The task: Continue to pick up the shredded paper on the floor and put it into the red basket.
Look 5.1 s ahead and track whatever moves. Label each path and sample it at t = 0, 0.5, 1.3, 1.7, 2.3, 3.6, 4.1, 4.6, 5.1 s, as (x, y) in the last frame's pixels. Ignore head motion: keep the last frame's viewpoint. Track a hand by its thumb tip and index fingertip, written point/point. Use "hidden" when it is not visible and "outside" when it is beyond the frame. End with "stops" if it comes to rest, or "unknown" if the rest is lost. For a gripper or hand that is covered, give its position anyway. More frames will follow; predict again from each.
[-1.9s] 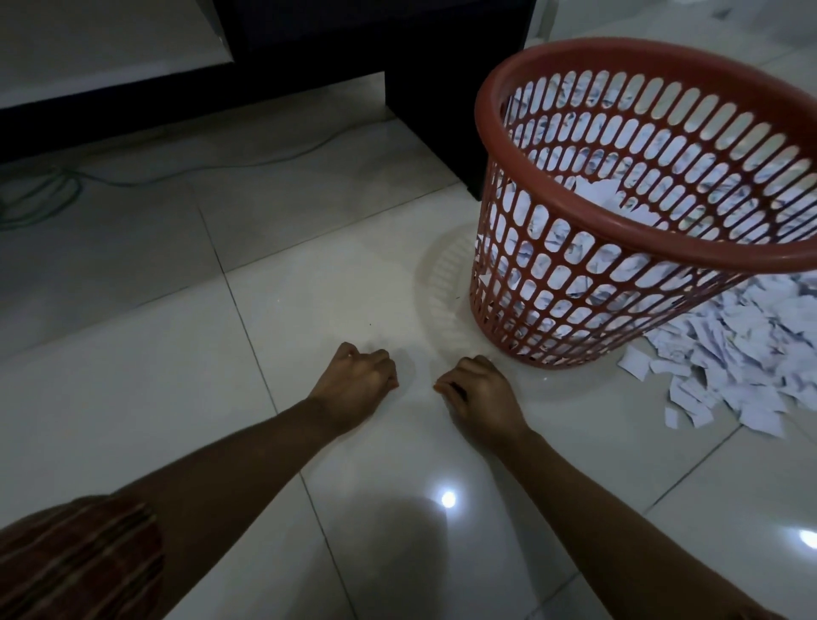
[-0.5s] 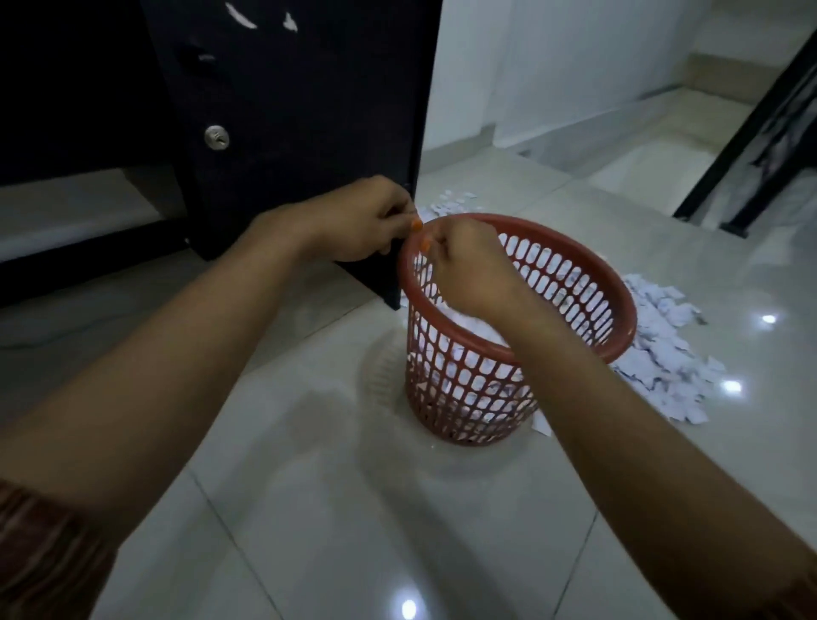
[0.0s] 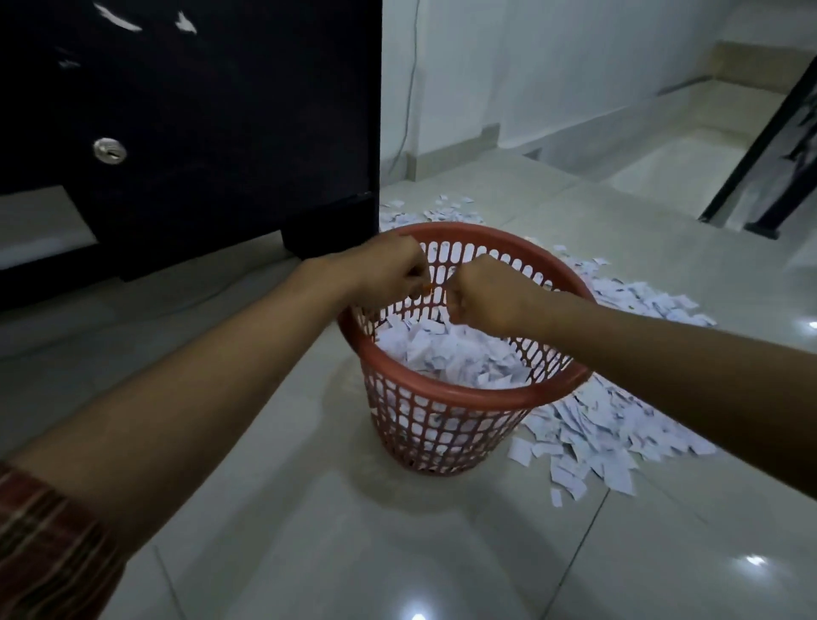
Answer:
handful of white paper scraps: hidden hidden hidden hidden hidden (543, 330) (528, 308) (506, 232) (415, 212)
handful of white paper scraps: hidden hidden hidden hidden hidden hidden (507, 338) (476, 214) (354, 300)
left hand: (427, 280)/(422, 290) (484, 331)/(482, 334) (403, 377)/(343, 372) (433, 291)/(439, 308) (568, 365)/(551, 357) (545, 365)/(493, 333) (518, 332)/(497, 325) (485, 235)/(470, 233) (376, 326)/(347, 314)
right hand: (459, 311)/(463, 317) (501, 340)/(498, 342) (423, 303)/(445, 321) (494, 307)/(487, 304) (570, 402)/(531, 379) (550, 336)/(543, 322) (530, 305)/(525, 295) (511, 237)/(507, 224) (414, 211)/(411, 194)

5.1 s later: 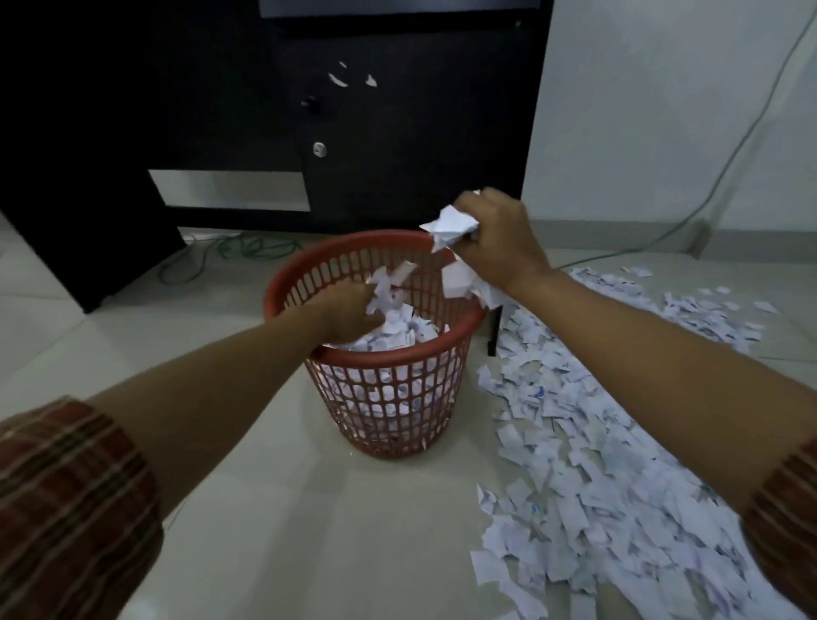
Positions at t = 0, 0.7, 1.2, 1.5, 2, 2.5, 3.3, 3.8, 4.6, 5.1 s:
handful of white paper scraps: (453, 236) (387, 292) hidden hidden hidden hidden hidden hidden hidden hidden
handful of white paper scraps: hidden hidden hidden hidden hidden hidden outside (718, 562) (702, 468) (651, 366)
handful of white paper scraps: hidden hidden hidden hidden hidden hidden hidden hidden (646, 467) (608, 278)
left hand: (385, 314)/(383, 297) (373, 325)/(367, 325) (433, 301)/(418, 311) (473, 305)/(456, 317) (599, 317)/(586, 314) (688, 584)/(697, 551) (680, 598)/(657, 527) outside/(681, 515) (646, 478)/(641, 459) (602, 289)/(592, 280)
right hand: (447, 235)/(458, 221) (389, 282)/(389, 285) (445, 341)/(478, 341) (483, 351)/(486, 339) (626, 427)/(614, 390) outside outside (754, 609)/(728, 573) (713, 489)/(700, 461) (648, 379)/(650, 364)

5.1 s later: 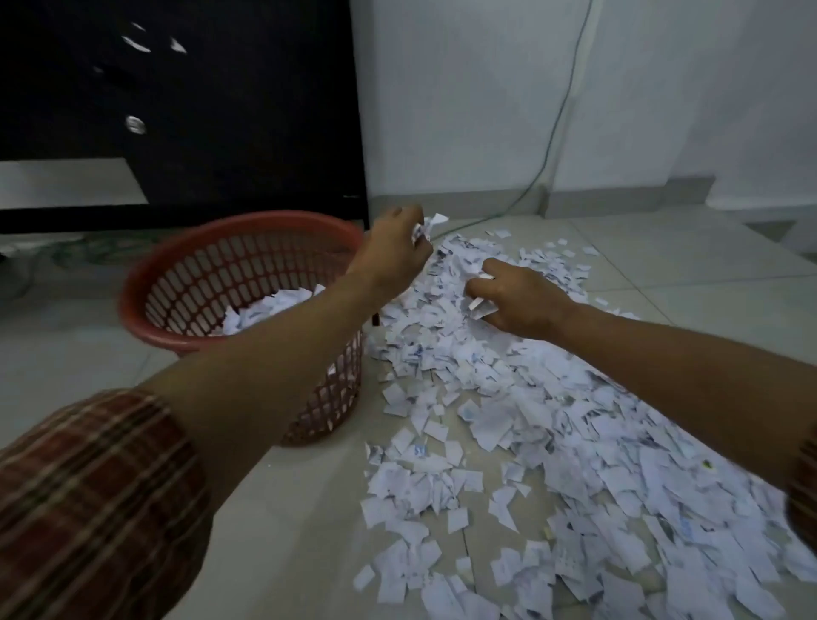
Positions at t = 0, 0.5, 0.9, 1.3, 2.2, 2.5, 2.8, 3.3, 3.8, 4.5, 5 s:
handful of white paper scraps: (477, 302) (376, 203) (294, 218) hidden hidden hidden hidden hidden hidden hidden hidden
handful of white paper scraps: (428, 229) (314, 171) (241, 286) hidden hidden hidden hidden hidden hidden hidden hidden
handful of white paper scraps: hidden hidden hidden hidden hidden hidden hidden hidden (427, 463) (476, 442) (458, 454)
handful of white paper scraps: hidden hidden hidden hidden hidden hidden hidden (453, 591) (495, 476) (550, 446) (503, 443)
left hand: (424, 239)/(416, 233) (312, 175)/(305, 162) (256, 281)/(262, 258) (247, 290)/(257, 255) (398, 245)/(400, 231) (448, 351)/(453, 332) (450, 469)/(458, 446) (431, 503)/(445, 469) (456, 555)/(450, 460) (488, 461)/(490, 434) (451, 447)/(450, 443)
right hand: (476, 313)/(476, 300) (375, 217)/(381, 205) (290, 218)/(296, 203) (264, 277)/(271, 253) (388, 281)/(400, 265) (448, 386)/(455, 360) (490, 534)/(473, 482) outside/(433, 619) (490, 512)/(476, 460) (523, 473)/(542, 409) (499, 449)/(499, 429)

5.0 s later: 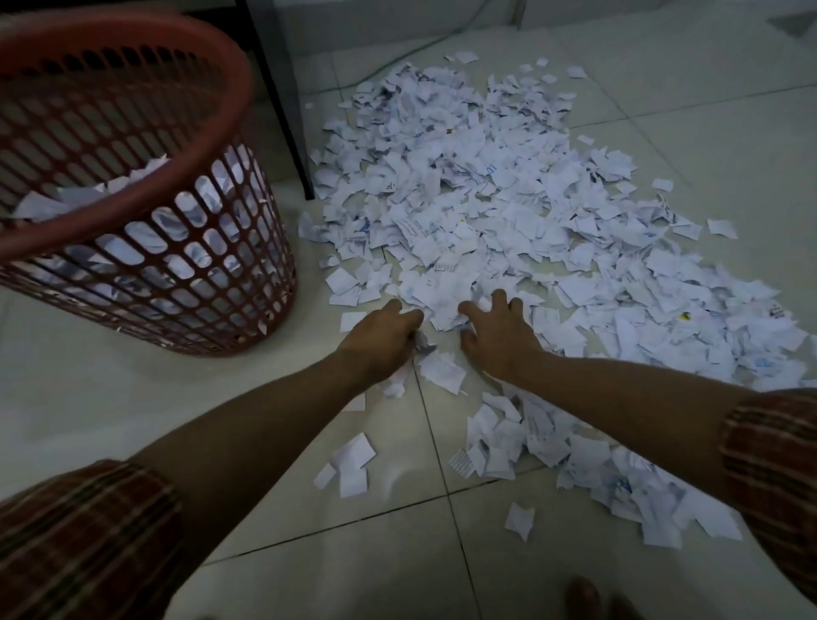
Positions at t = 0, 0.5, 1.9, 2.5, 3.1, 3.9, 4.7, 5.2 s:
handful of white paper scraps: (419, 341) (447, 258) (66, 107) hidden hidden hidden hidden hidden
handful of white paper scraps: (470, 322) (469, 271) outside hidden hidden hidden hidden hidden
handful of white paper scraps: hidden hidden hidden hidden hidden (671, 408) (653, 358) (614, 315)
handful of white paper scraps: hidden hidden hidden hidden hidden hidden (595, 358) (579, 315)
left hand: (411, 335)/(409, 331) (437, 251)/(435, 249) (75, 113)/(76, 76) (128, 50)/(123, 29) (405, 234)/(417, 211) (535, 441)/(595, 372) (579, 370)/(599, 361) (559, 315)/(577, 307)
right hand: (466, 329)/(466, 307) (471, 282)/(478, 282) (36, 33)/(64, 18) (157, 34)/(165, 65) (431, 267)/(435, 246) (630, 420)/(653, 357) (621, 368)/(639, 322) (604, 345)/(611, 338)

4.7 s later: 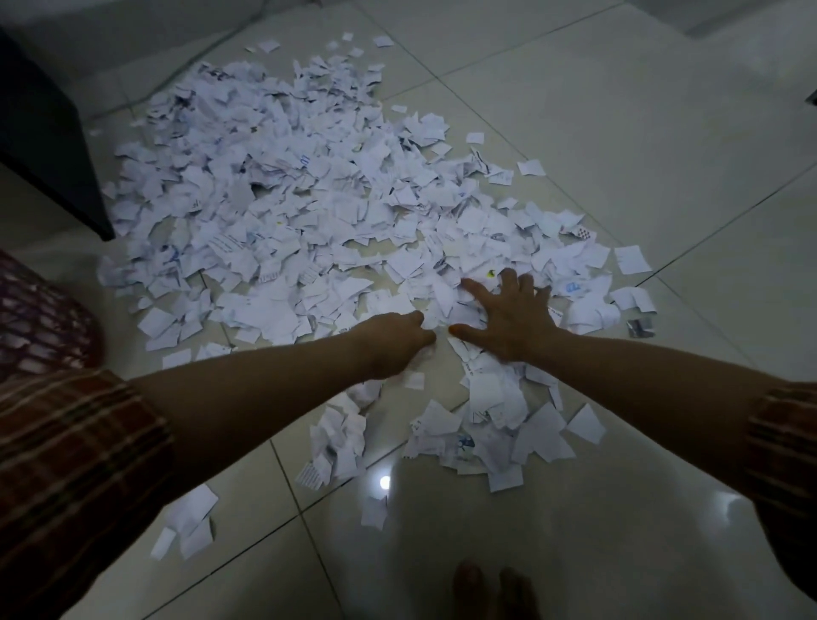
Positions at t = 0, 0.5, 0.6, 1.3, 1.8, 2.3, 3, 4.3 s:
handful of white paper scraps: (483, 311) (428, 282) (408, 275) (118, 100) outside outside hidden hidden
handful of white paper scraps: (428, 327) (389, 292) (375, 279) outside outside outside hidden hidden
left hand: (413, 344)/(435, 328) (368, 299)/(388, 285) (353, 291)/(372, 277) outside outside outside outside (329, 421)/(357, 378)
right hand: (454, 329)/(466, 279) (428, 313)/(431, 305) (414, 304)/(418, 290) (110, 135)/(167, 127) outside outside outside (426, 445)/(453, 355)

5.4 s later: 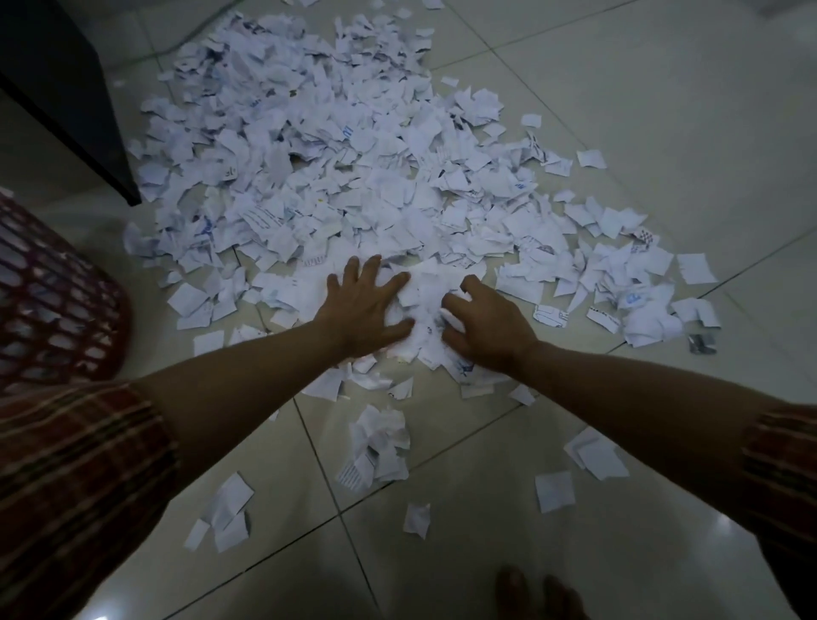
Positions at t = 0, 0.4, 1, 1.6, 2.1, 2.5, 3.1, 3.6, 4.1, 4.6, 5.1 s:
handful of white paper scraps: (453, 326) (423, 295) (333, 154) outside outside outside hidden hidden hidden hidden hidden
handful of white paper scraps: (383, 304) (387, 298) (243, 140) outside outside outside hidden hidden hidden hidden hidden
small clump of white paper scraps: (375, 447) (375, 447) (375, 447) (375, 447) (375, 447) (375, 447) (375, 447) (375, 447) (375, 447) (382, 440) (338, 321)
left hand: (415, 322)/(404, 271) (381, 302)/(381, 286) (235, 150)/(230, 122) outside outside outside outside outside (247, 273)/(247, 220) (285, 361)/(293, 311) (278, 363)/(280, 311)
right hand: (443, 323)/(453, 313) (415, 304)/(426, 297) (316, 169)/(337, 155) outside outside outside outside outside (317, 381)/(312, 317) (379, 533)/(346, 469) (333, 383)/(316, 343)

